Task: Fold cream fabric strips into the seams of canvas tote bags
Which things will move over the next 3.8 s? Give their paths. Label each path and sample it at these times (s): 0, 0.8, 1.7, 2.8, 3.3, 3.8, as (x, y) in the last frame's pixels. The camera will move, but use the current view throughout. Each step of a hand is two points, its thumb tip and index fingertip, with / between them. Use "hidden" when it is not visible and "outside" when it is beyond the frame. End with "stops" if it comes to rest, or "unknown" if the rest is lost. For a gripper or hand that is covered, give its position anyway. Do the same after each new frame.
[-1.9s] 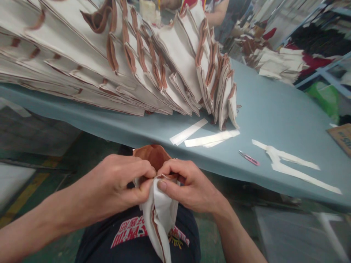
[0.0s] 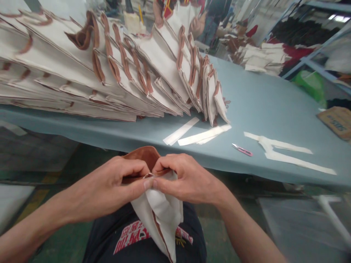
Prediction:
cream canvas tote bag with brown lining: (157, 200) (140, 184) (137, 187) (140, 183) (147, 180) (143, 189)
cream fabric strip: (159, 201) (153, 189) (153, 188) (149, 198) (155, 195) (139, 212)
left hand: (151, 181)/(135, 196) (147, 175)/(137, 191) (153, 172)/(145, 188) (143, 174)/(144, 182) (147, 172)/(146, 186) unknown
right hand: (149, 184)/(157, 184) (146, 182)/(154, 195) (148, 184)/(151, 195) (143, 197)/(146, 217) (171, 188)/(168, 165) (126, 192)/(158, 188)

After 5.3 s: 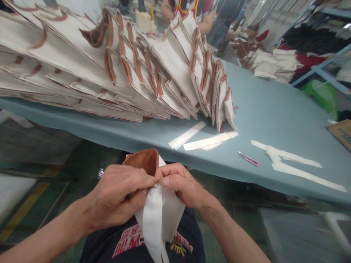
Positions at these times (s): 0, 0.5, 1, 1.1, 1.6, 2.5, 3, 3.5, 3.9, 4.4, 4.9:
cream canvas tote bag with brown lining: (157, 200) (161, 206) (157, 206) (157, 206) (161, 208) (155, 207) (150, 203) (156, 209) (173, 199) (167, 193) (177, 192)
cream fabric strip: (153, 223) (158, 228) (152, 228) (152, 229) (156, 231) (148, 232) (134, 225) (119, 217) (135, 174) hidden hidden
left hand: (145, 183)/(156, 188) (146, 184)/(149, 195) (145, 190)/(143, 200) (150, 189)/(142, 203) (166, 188)/(143, 202) (154, 197)/(128, 215) unknown
right hand: (156, 185)/(161, 191) (167, 193)/(166, 201) (162, 192)/(161, 199) (163, 193)/(163, 200) (168, 196)/(171, 203) (157, 202)/(160, 215) (166, 164)/(166, 176) (172, 191)/(186, 192) (165, 174)/(175, 176) (170, 168)/(178, 172) (173, 172)/(180, 173)

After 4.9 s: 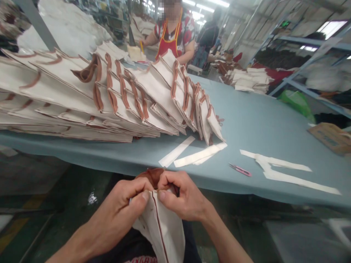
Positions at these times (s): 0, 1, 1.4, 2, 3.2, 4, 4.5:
cream canvas tote bag with brown lining: (161, 221) (154, 228) (158, 227) (154, 226) (134, 195) (138, 214) (133, 222)
left hand: (149, 190)/(145, 215) (149, 209)/(144, 239) (152, 213)/(141, 241) (159, 222)/(142, 254) (146, 196)/(152, 206) (146, 205)/(148, 216) (148, 204)/(147, 222)
right hand: (158, 198)/(165, 198) (143, 244)/(162, 219) (164, 223)/(161, 221) (160, 245)/(173, 241) (150, 200)/(152, 205) (148, 216)/(150, 208) (142, 229)/(146, 216)

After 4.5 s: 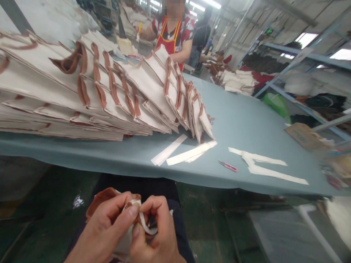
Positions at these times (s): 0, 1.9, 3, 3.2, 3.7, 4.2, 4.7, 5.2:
cream canvas tote bag with brown lining: (123, 223) (135, 208) stops
cream fabric strip: (171, 150) (174, 146) (224, 131) (235, 137) (178, 173) (128, 207) (131, 227) (133, 220)
left hand: (140, 203)/(138, 222) (150, 172)/(155, 160) (149, 170)/(152, 159) (152, 168)/(153, 157) (138, 180)/(140, 184) (138, 199)/(144, 174) (138, 217)/(148, 213) (136, 208)/(139, 216)
right hand: (133, 229)/(138, 216) (192, 136)/(189, 143) (238, 104)/(234, 107) (241, 111)/(239, 117) (195, 128)/(202, 151) (158, 159)/(169, 175) (160, 175)/(167, 190) (158, 189)/(158, 199)

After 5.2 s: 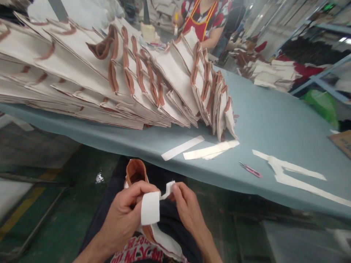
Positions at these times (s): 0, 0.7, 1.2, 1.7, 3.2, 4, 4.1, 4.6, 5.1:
cream canvas tote bag with brown lining: (149, 223) (149, 223) (128, 220) (122, 229) (133, 210) (136, 207) stops
cream fabric strip: hidden hidden (125, 177) (117, 179) hidden hidden hidden hidden hidden
cream fabric strip: (154, 205) (150, 187) (142, 209) (140, 217) (151, 204) (150, 201) (150, 200) (150, 199) (152, 204)
left hand: (156, 194)/(157, 202) (156, 199)/(155, 201) (125, 200)/(116, 218) (108, 243)/(100, 261) (147, 193)/(127, 219) (145, 189)/(134, 215) (145, 189)/(133, 215) (145, 186)/(136, 212) (147, 205)/(145, 211)
right hand: (175, 180)/(174, 190) (155, 190)/(151, 197) (145, 197)/(143, 212) (141, 201)/(140, 215) (153, 197)/(158, 213) (153, 193)/(156, 207) (153, 192)/(156, 206) (154, 193)/(156, 206) (152, 195)/(157, 210)

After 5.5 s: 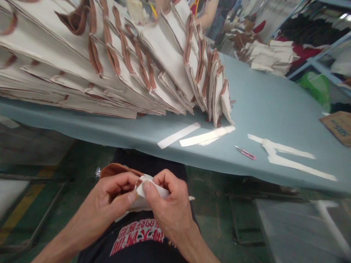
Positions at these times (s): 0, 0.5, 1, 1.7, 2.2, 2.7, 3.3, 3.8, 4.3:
cream canvas tote bag with brown lining: (134, 191) (134, 191) (131, 189) (141, 205) (143, 219) (147, 206) (149, 204) (147, 212) (153, 207)
cream fabric strip: (149, 189) (149, 190) (145, 202) (150, 215) (155, 228) (153, 232) (153, 230) (154, 235) (158, 238)
left hand: (144, 193)/(144, 195) (140, 190)/(141, 199) (136, 192)/(140, 207) (135, 195)/(141, 211) (141, 205)/(149, 220) (136, 196)/(137, 211) (135, 194)/(150, 203) (135, 203)/(155, 202) (144, 197)/(139, 214)
right hand: (146, 182)/(154, 195) (145, 184)/(153, 197) (135, 188)/(148, 200) (136, 193)/(155, 195) (153, 206)/(151, 178) (144, 200)/(162, 205) (151, 201)/(157, 202) (151, 201)/(155, 204) (165, 207)/(163, 215)

